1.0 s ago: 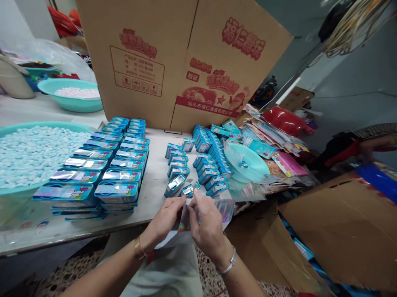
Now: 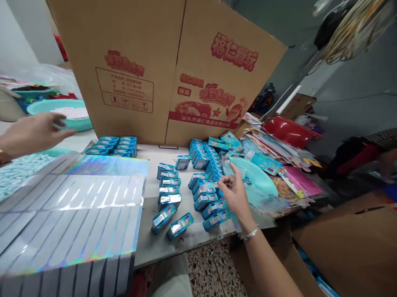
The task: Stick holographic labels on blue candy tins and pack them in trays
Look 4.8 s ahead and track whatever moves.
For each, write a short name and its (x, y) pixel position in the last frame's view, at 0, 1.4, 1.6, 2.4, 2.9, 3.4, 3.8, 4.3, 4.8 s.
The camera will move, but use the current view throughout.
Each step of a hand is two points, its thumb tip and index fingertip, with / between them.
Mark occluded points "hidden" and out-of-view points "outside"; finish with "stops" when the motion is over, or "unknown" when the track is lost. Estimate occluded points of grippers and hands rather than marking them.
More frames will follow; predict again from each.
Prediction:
blue candy tin: (182, 163) (182, 163) (182, 163) (182, 163) (182, 163) (185, 172) stops
holographic label: (228, 158) hidden hidden hidden hidden (201, 153) (201, 152) (199, 156) (200, 157)
left hand: (85, 124)/(78, 119) (200, 184)/(197, 183) (199, 184)/(197, 184) (197, 187)/(197, 186) (196, 173)/(194, 172) (185, 173)/(187, 169) (199, 154)/(199, 156) (198, 157)/(196, 160) (200, 158)/(198, 160)
right hand: (220, 181)/(230, 163) (209, 176)/(212, 161) (210, 176)/(211, 161) (208, 179)/(211, 163) (213, 172)/(211, 160) (203, 149)/(205, 153) (202, 150)/(204, 152) (204, 153)/(204, 156) (205, 153)/(205, 157)

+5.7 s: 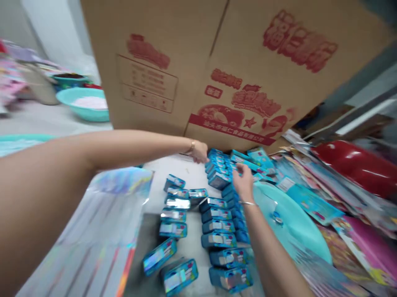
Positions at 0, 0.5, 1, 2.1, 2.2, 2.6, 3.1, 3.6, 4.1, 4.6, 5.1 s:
holographic label sheet: (99, 235) (77, 247) (90, 249) (102, 293) (102, 296) (111, 291) (122, 278) (128, 268) (133, 261) (137, 257) (154, 264)
right hand: (235, 172)/(234, 166) (130, 187)/(135, 167) (88, 175)/(97, 164) unknown

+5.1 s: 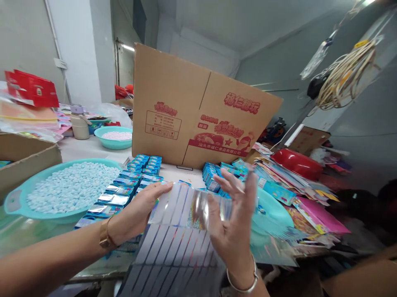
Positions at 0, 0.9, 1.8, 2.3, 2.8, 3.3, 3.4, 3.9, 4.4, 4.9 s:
holographic label sheet: (177, 243) (172, 236) (153, 184) (136, 211) stops
holographic label: hidden hidden (202, 186) (220, 159) (215, 159) (213, 164) (213, 164) (213, 167) (213, 162) (213, 162)
holographic label: hidden hidden (212, 158) (223, 149) hidden hidden hidden hidden (213, 160) (211, 165)
left hand: (177, 184)/(175, 189) (175, 185)/(183, 187) (137, 152)/(129, 149) (219, 164)/(214, 170) (212, 166)/(208, 168) (210, 170)/(207, 173) (210, 170)/(206, 173) (206, 177)/(205, 179) (210, 152)/(213, 163) (208, 166)/(208, 166)
right hand: (214, 199)/(249, 178) (199, 214)/(221, 216) (220, 174)/(241, 137) (224, 160)/(237, 143) (220, 166)/(227, 155) (218, 169)/(222, 159) (218, 169)/(221, 160) (218, 169)/(221, 160) (217, 157)/(225, 160) (215, 165)/(221, 158)

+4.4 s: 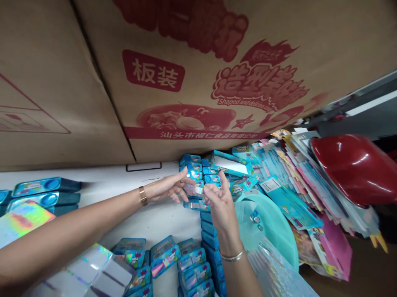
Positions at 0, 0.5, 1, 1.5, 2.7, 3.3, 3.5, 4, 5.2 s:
holographic label sheet: (65, 264) (65, 264) (65, 264) (65, 264) (65, 264) (65, 264) (93, 267) (112, 242) outside
holographic label: (195, 190) (190, 184) (189, 183) (194, 192) hidden hidden hidden hidden hidden
left hand: (189, 168)/(196, 186) (184, 182)/(186, 174) (184, 181)/(183, 170) (178, 156)/(188, 166) (186, 172)/(183, 180) (99, 179)/(104, 170) outside outside unknown
right hand: (206, 185)/(222, 171) (199, 183)/(215, 168) (198, 182)/(211, 168) (211, 182)/(206, 176) (198, 173)/(198, 173) (190, 202)/(191, 193) (124, 243)/(133, 218) outside unknown

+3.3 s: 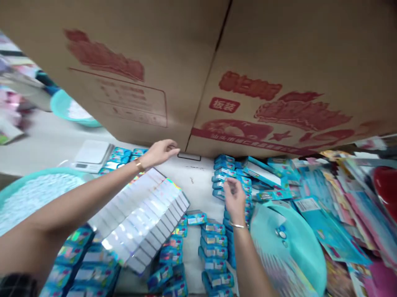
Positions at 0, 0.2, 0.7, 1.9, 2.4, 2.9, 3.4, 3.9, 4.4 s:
holographic label sheet: (141, 217) (134, 223) (123, 236) hidden hidden hidden hidden hidden hidden
left hand: (178, 152)/(176, 149) (139, 168)/(137, 158) (123, 168)/(129, 166) unknown
right hand: (221, 183)/(222, 179) (179, 192)/(182, 182) (181, 216)/(183, 210) unknown

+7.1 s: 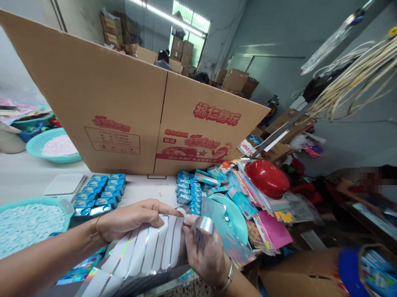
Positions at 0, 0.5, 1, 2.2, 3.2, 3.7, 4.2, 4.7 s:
holographic label sheet: (146, 256) (145, 233) (145, 220) hidden hidden hidden hidden hidden
holographic label: (182, 212) (182, 197) (179, 181) (181, 173) (184, 172) hidden hidden hidden
holographic label: hidden hidden (190, 170) hidden hidden (183, 174) stops
holographic label: (203, 225) (212, 177) (201, 159) hidden (201, 162) (199, 165) (196, 168) (200, 170)
right hand: (189, 234)/(191, 225) (196, 207)/(215, 184) (188, 176)/(205, 163) (186, 174)/(190, 166) (192, 170)/(203, 166) (188, 171)/(199, 167) (188, 172)/(199, 169) (191, 173)/(200, 174)

